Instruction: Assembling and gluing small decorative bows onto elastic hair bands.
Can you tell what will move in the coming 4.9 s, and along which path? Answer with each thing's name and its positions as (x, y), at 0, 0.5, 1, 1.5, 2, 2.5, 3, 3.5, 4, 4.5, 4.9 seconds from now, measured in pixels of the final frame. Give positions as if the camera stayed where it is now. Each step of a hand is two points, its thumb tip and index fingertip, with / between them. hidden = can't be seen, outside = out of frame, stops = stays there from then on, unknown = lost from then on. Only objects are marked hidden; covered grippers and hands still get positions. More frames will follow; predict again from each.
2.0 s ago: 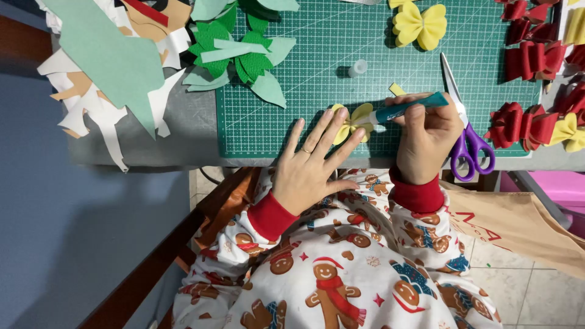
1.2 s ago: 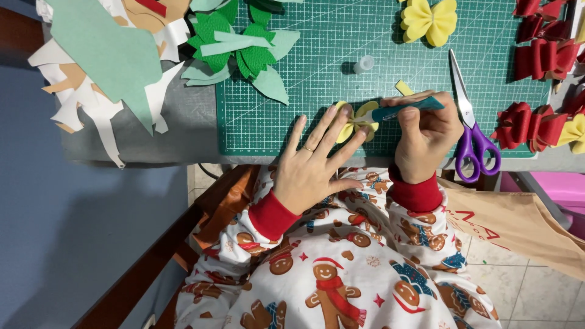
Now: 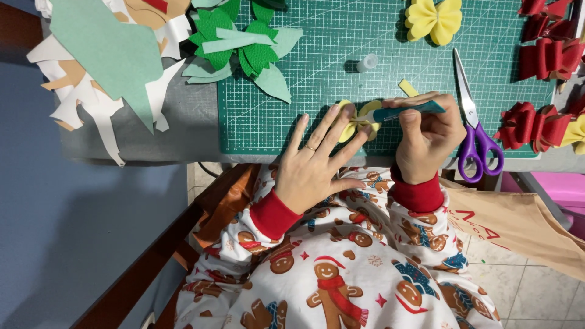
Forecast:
teal glue tube: (400, 111) (401, 113) (405, 113) (404, 120) (399, 121) (402, 121) (438, 95) (396, 49) (388, 44) stops
left hand: (365, 184)/(367, 130) (366, 185)/(368, 129) (366, 184)/(368, 129) (366, 184)/(367, 130) (367, 183)/(368, 130) (367, 183)/(367, 132) (368, 181)/(368, 128) (350, 133)/(345, 101) unknown
right hand: (409, 106)/(415, 106) (411, 108)/(415, 107) (416, 108)/(420, 111) (416, 118)/(422, 117) (406, 117)/(413, 118) (412, 116)/(419, 118) (449, 93)/(460, 86) (399, 47)/(400, 35) (406, 75)/(434, 37) (463, 97)/(486, 79) (347, 187)/(380, 151)

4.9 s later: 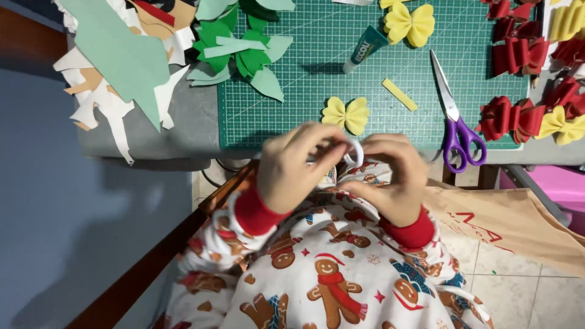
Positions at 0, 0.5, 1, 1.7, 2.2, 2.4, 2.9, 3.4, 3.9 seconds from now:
white elastic hair band: (354, 153) (350, 169) (351, 167) (354, 161) (351, 157) (355, 137) (350, 115) stops
left hand: (344, 147)/(340, 134) (340, 167)/(334, 148) (341, 168)/(336, 135) (343, 160)/(339, 143) (339, 153)/(339, 137) (342, 137)/(343, 119) (339, 115)/(333, 111) (340, 115)/(334, 109) (337, 123)/(345, 115)
right hand: (340, 183)/(369, 148) (355, 166)/(372, 163) (353, 165)/(368, 148) (357, 158)/(368, 148) (360, 156)/(372, 141) (360, 137)/(373, 123) (357, 118)/(366, 107) stops

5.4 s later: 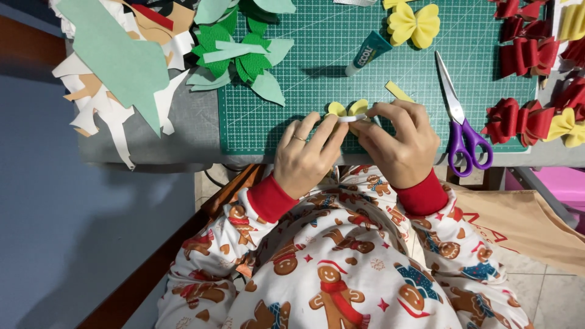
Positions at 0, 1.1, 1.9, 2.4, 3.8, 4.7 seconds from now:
left hand: (336, 140)/(342, 121) (341, 141)/(342, 116) (344, 163)/(342, 119) (335, 151)/(339, 120) (334, 143)/(339, 123) (333, 145)/(340, 121)
right hand: (357, 126)/(362, 124) (363, 148)/(362, 125) (368, 165)/(359, 118) (376, 158)/(359, 120) (375, 165)/(360, 118) (394, 148)/(359, 120)

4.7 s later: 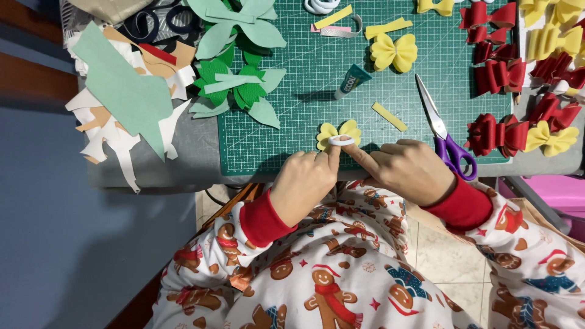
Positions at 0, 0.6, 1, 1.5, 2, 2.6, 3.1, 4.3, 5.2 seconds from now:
left hand: (324, 162)/(329, 141) (321, 163)/(330, 139) (322, 162)/(330, 139) (321, 163)/(330, 139) (320, 164)/(328, 139) (334, 181)/(327, 142) (335, 181)/(328, 142) (328, 170)/(327, 142) (320, 165)/(327, 141)

